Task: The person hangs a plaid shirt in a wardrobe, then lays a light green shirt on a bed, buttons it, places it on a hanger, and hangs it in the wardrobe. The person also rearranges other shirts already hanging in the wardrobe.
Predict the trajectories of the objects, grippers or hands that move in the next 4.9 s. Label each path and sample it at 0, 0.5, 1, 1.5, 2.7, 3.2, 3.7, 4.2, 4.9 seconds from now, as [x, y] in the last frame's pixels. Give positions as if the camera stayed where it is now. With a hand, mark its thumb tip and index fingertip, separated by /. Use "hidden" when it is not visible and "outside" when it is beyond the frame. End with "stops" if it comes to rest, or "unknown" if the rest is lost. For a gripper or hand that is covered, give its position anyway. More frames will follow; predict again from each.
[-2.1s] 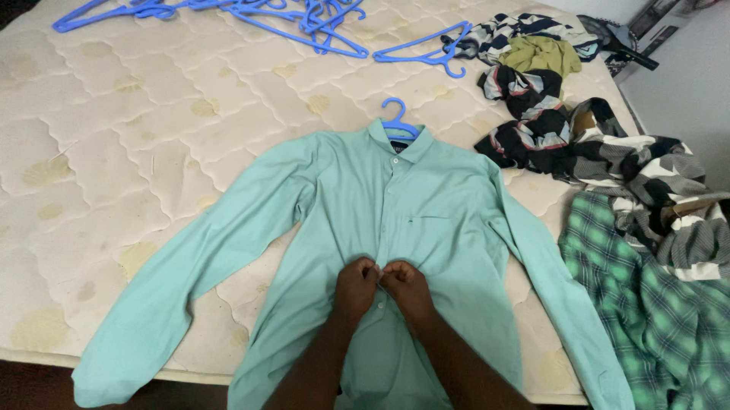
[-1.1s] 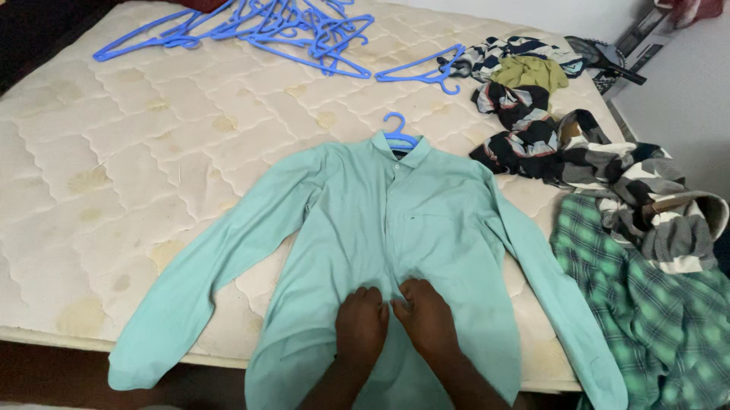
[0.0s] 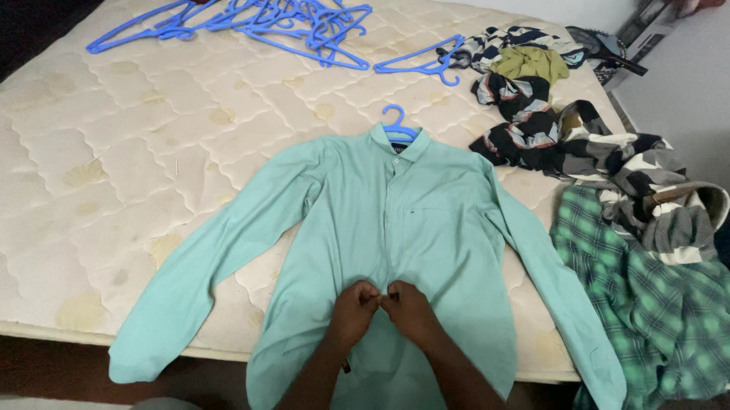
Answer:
left hand: [379, 297]/[376, 299] [380, 299]/[379, 298] [379, 298]/[377, 298] [375, 298]/[377, 299] [366, 345]/[354, 338] [335, 317]/[331, 292] [318, 304]/[317, 290] [361, 377]/[353, 388] [375, 339]/[369, 340]
right hand: [381, 297]/[389, 305] [387, 295]/[386, 301] [388, 297]/[388, 306] [384, 302]/[382, 304] [395, 328]/[400, 319] [403, 310]/[406, 299] [401, 311]/[406, 301] [409, 307]/[416, 310] [395, 345]/[401, 345]

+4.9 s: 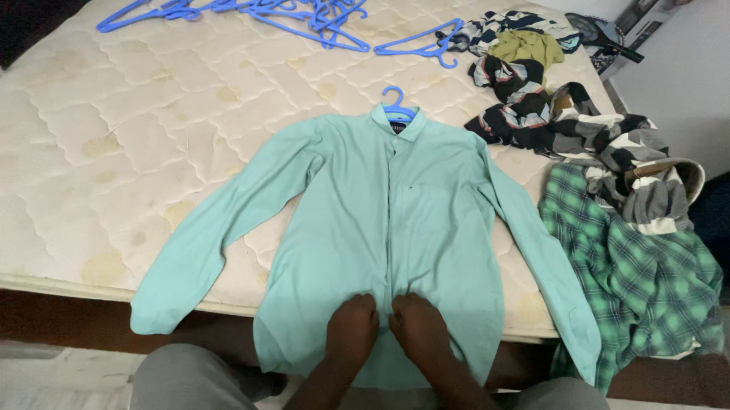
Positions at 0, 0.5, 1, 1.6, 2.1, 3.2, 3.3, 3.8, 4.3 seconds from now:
left hand: [374, 314]/[368, 315] [375, 311]/[373, 316] [376, 311]/[374, 317] [378, 312]/[377, 317] [381, 311]/[380, 317] [380, 310]/[381, 316] [382, 311]/[381, 315] [381, 317]/[375, 319] [341, 299]/[335, 276]
right hand: [393, 319]/[399, 319] [387, 326]/[396, 327] [392, 315]/[398, 315] [388, 314]/[394, 324] [390, 311]/[396, 319] [391, 314]/[391, 317] [391, 313]/[390, 319] [390, 314]/[389, 322] [426, 296]/[441, 275]

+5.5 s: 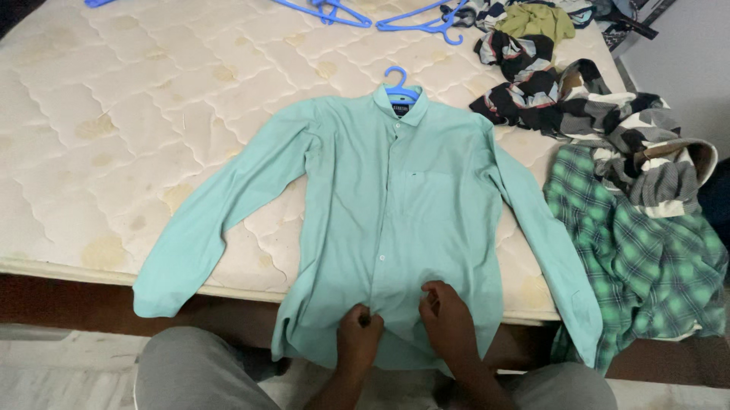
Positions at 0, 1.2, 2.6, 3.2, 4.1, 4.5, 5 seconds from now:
light green shirt on a blue hanger: [388, 222] [408, 214] [440, 158] [524, 40] outside hidden hidden
left hand: [378, 316]/[370, 326] [372, 296]/[363, 301] [374, 107]/[368, 78] outside unknown
right hand: [424, 302]/[427, 290] [458, 268]/[466, 270] [519, 126]/[531, 102] outside unknown

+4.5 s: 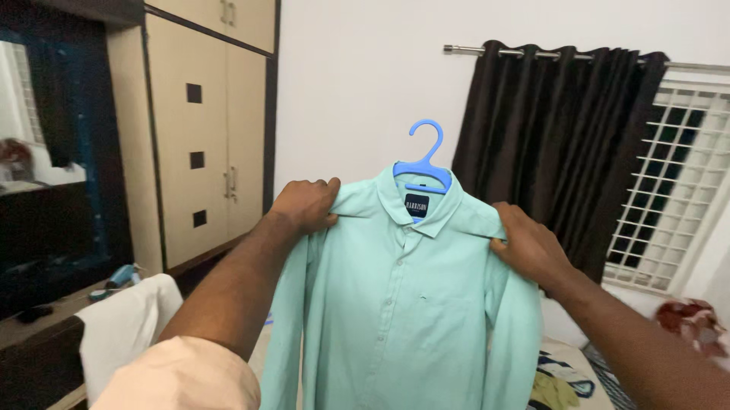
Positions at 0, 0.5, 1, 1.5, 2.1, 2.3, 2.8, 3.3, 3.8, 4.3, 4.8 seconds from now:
light green shirt on a blue hanger: [399, 307] [304, 284] [159, 286] outside outside outside outside outside outside outside outside
left hand: [333, 218]/[326, 194] [223, 207]/[213, 179] [18, 230]/outside outside outside outside outside outside outside outside outside
right hand: [491, 241]/[495, 213] [385, 212]/[391, 194] [248, 203]/[249, 182] [60, 196]/[65, 172] outside outside outside outside outside outside outside

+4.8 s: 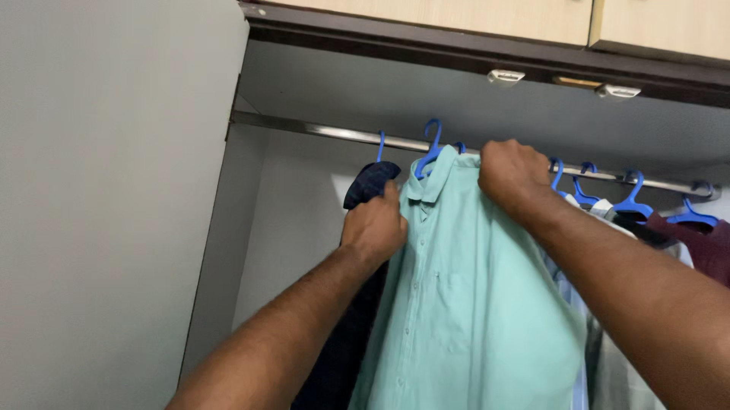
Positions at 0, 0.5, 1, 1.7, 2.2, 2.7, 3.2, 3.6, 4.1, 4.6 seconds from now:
light green shirt on a blue hanger: [462, 296] [442, 288] [456, 290] [423, 299] [428, 337] [449, 345] [463, 351] [486, 365] [454, 351] [453, 346]
navy plaid shirt: [356, 307] [354, 295] [353, 292] [361, 298] [346, 271] stops
red shirt with white stripes: hidden hidden hidden [433, 192] [453, 261] [464, 226] [484, 233] stops
left hand: [399, 218]/[388, 183] [398, 226]/[387, 199] [396, 215]/[387, 194] [413, 208]/[399, 199] [446, 207]/[423, 190] [469, 212]/[463, 202] [467, 236]/[484, 220] [504, 275]/[509, 261] [526, 298]/[506, 276] [478, 257]/[484, 254]
right hand: [498, 171]/[494, 170] [471, 181]/[469, 182] [459, 179]/[461, 177] [419, 208]/[431, 198] [474, 225]/[480, 211] [470, 246]/[479, 232] [502, 320]/[508, 311] [543, 335]/[558, 316] outside [514, 354]/[513, 341]

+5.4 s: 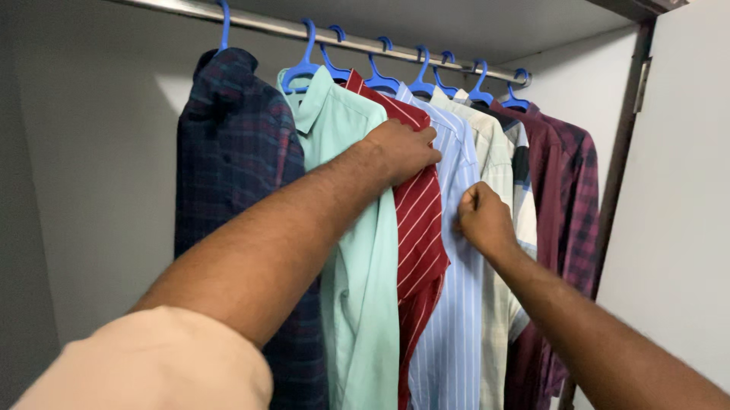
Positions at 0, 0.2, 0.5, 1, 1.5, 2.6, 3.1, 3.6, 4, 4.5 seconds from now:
red shirt with white stripes: [419, 228] [416, 237] [405, 260] [412, 252] [407, 270] [407, 286] stops
light blue striped shirt: [454, 262] [454, 262] [454, 262] [454, 262] [454, 262] [434, 301] [455, 276] [464, 290] [439, 289] [451, 290]
left hand: [415, 163]/[429, 159] [412, 163]/[419, 159] [419, 160]/[423, 158] [427, 158]/[433, 159] [430, 170]/[433, 167] [445, 183]/[453, 182] [473, 173]/[481, 170] [469, 189]/[482, 184] [456, 201]/[471, 194] [483, 188]/[494, 185]
right hand: [462, 199]/[462, 203] [424, 227]/[439, 205] [400, 230]/[407, 192] [451, 254]/[472, 269] [436, 268]/[449, 267] [437, 274]/[454, 258] [455, 289]/[463, 268] [481, 360]/[485, 359] outside [500, 310]/[508, 310]

